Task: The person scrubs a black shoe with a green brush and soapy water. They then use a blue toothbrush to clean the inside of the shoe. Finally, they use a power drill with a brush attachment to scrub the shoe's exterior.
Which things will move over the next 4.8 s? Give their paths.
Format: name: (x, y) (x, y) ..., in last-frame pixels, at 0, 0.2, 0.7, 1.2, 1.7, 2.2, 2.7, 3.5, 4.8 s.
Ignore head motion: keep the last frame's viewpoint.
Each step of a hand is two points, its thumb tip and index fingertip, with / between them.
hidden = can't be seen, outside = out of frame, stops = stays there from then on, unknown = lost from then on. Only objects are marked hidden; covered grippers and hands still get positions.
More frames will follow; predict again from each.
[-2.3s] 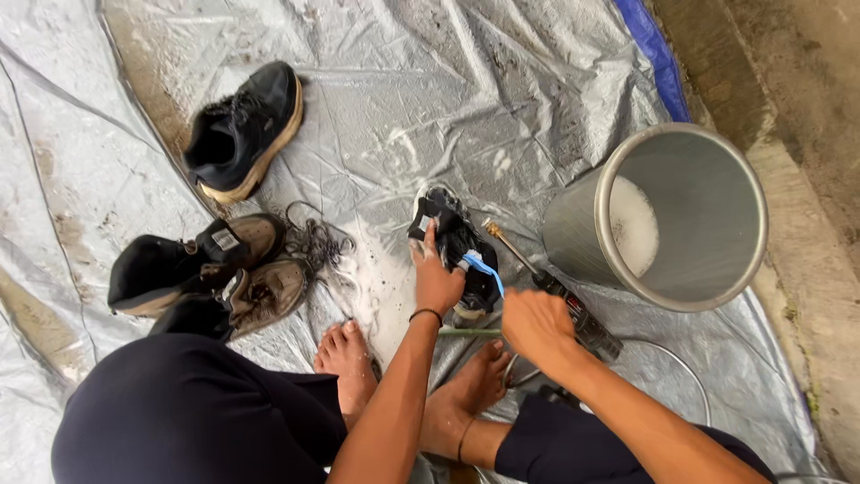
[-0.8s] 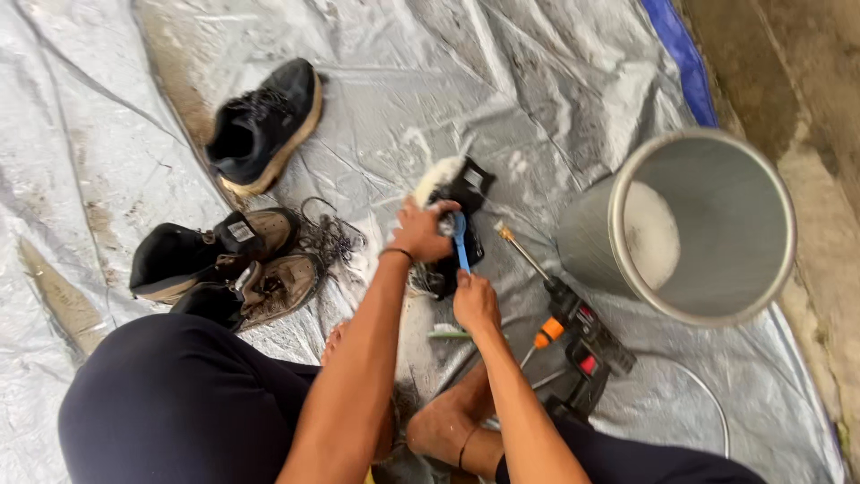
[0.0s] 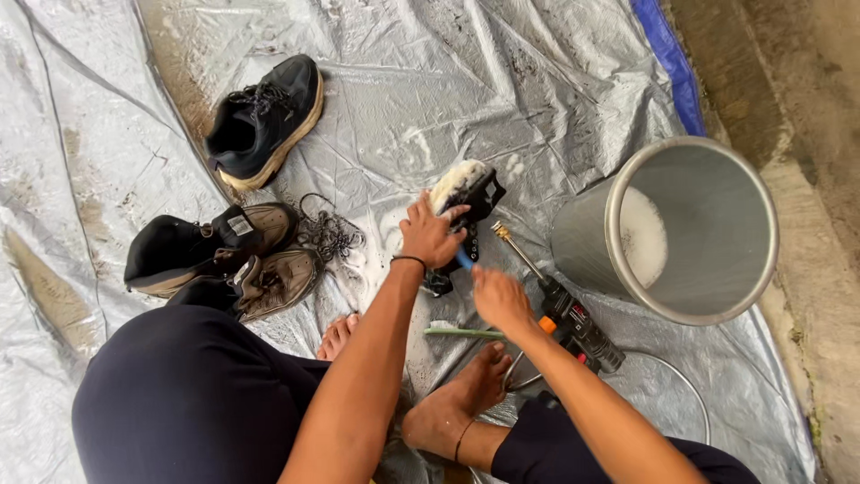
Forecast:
soapy black sneaker with white sole: (458, 222) (460, 226) (461, 225) (467, 225) (465, 224) (454, 214) (455, 233) (440, 230) (405, 248)
blue long-handled brush: (466, 262) (473, 285) (501, 251) (484, 295) (502, 306) (530, 254) (505, 283) (491, 276) (463, 303)
left hand: (469, 239)/(469, 214) (470, 239)/(471, 216) (470, 241)/(474, 217) (474, 239)/(479, 216) (472, 240)/(473, 216) (453, 238)/(433, 202) (453, 236)/(459, 203) (443, 230)/(431, 199) (404, 275)/(430, 228)
right hand: (478, 284)/(483, 297) (480, 303)/(497, 317) (500, 276)/(517, 288) (485, 310)/(500, 324) (489, 312)/(506, 328) (503, 267)/(519, 278) (501, 287)/(518, 294) (491, 281)/(502, 294) (452, 306)/(452, 324)

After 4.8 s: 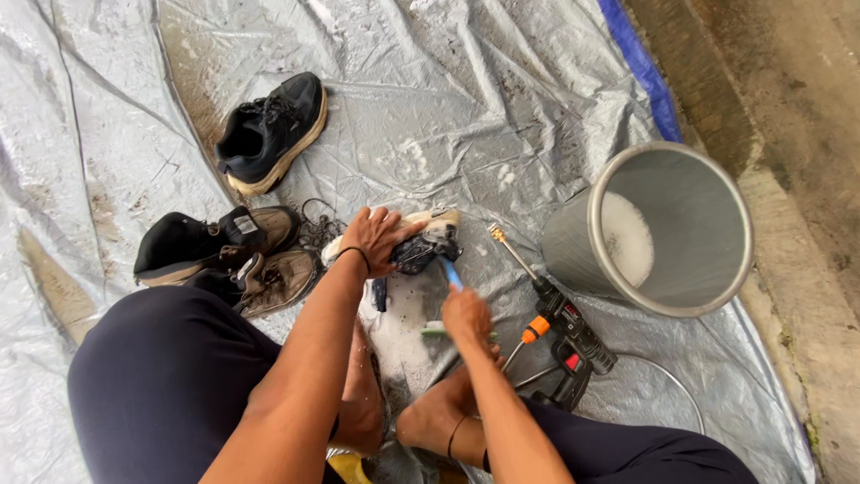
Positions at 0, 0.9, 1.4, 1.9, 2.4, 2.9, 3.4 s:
soapy black sneaker with white sole: (400, 246) (404, 224) (401, 248) (423, 233) stops
blue long-handled brush: (453, 278) (464, 285) (498, 340) stops
black cordless pressure washer gun: (570, 327) (570, 327) (570, 327) (570, 327) (603, 329) (614, 345) (544, 347)
left hand: (399, 272)/(425, 227) (394, 233)/(394, 204) (421, 227)/(423, 233) (412, 212)/(412, 204) (402, 184)/(407, 192) (403, 174)/(400, 186) (394, 173)/(397, 181)
right hand: (445, 301)/(446, 320) (470, 295)/(464, 315) (542, 309)/(538, 318) (595, 404)/(592, 389) (611, 387)/(600, 363) (626, 409)/(619, 387) (561, 438)/(582, 372)

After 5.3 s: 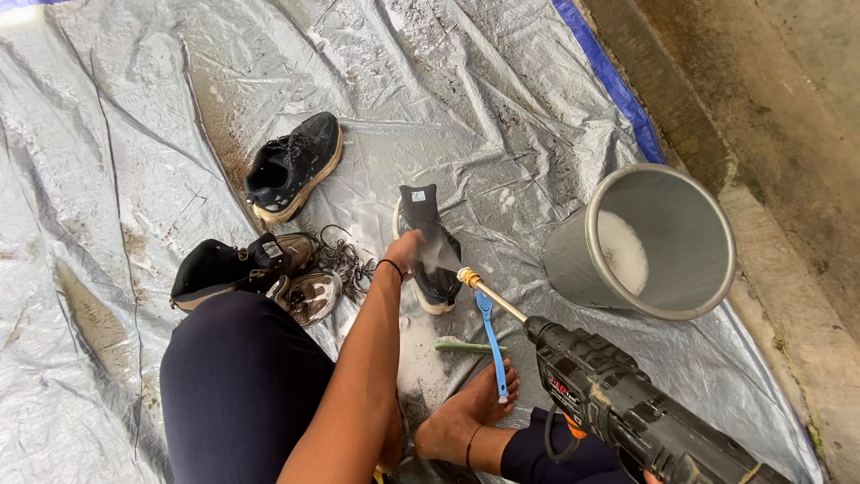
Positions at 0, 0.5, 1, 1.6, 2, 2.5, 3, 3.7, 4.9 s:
soapy black sneaker with white sole: (427, 250) (428, 254) (425, 256) (445, 180) (444, 119) (433, 132) (451, 126) (431, 145) (444, 146)
black cordless pressure washer gun: hidden (600, 406) (568, 391) (556, 346) (535, 343) (532, 352) (543, 351) (534, 362) (550, 358)
left hand: (428, 244)/(417, 251) (426, 257)/(421, 256) (430, 232)/(409, 242) (436, 194)/(412, 152) (440, 151)/(404, 88) (426, 145)/(402, 91) (467, 138)/(421, 82) (420, 144)/(416, 129) (447, 157)/(411, 114)

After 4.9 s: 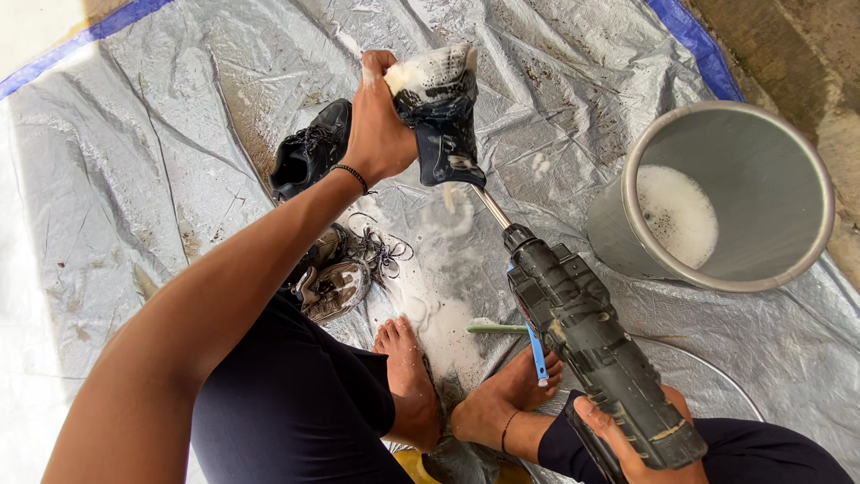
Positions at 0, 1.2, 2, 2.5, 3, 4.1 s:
soapy black sneaker with white sole: (438, 110) (450, 113) (399, 85) (369, 112) (351, 100) (409, 173)
black cordless pressure washer gun: (586, 333) (573, 327) (556, 331) (557, 352) (535, 340) (624, 351)
left hand: (443, 123)/(396, 80) (467, 131)/(413, 79) (407, 89)/(351, 63) (369, 110)/(350, 123) (348, 94)/(328, 121) (391, 179)/(419, 105)
right hand: (587, 424)/(610, 415) (566, 404)/(574, 406) (555, 407)/(566, 404) (566, 427)/(600, 437) (547, 414)/(563, 414) (679, 445)/(723, 452)

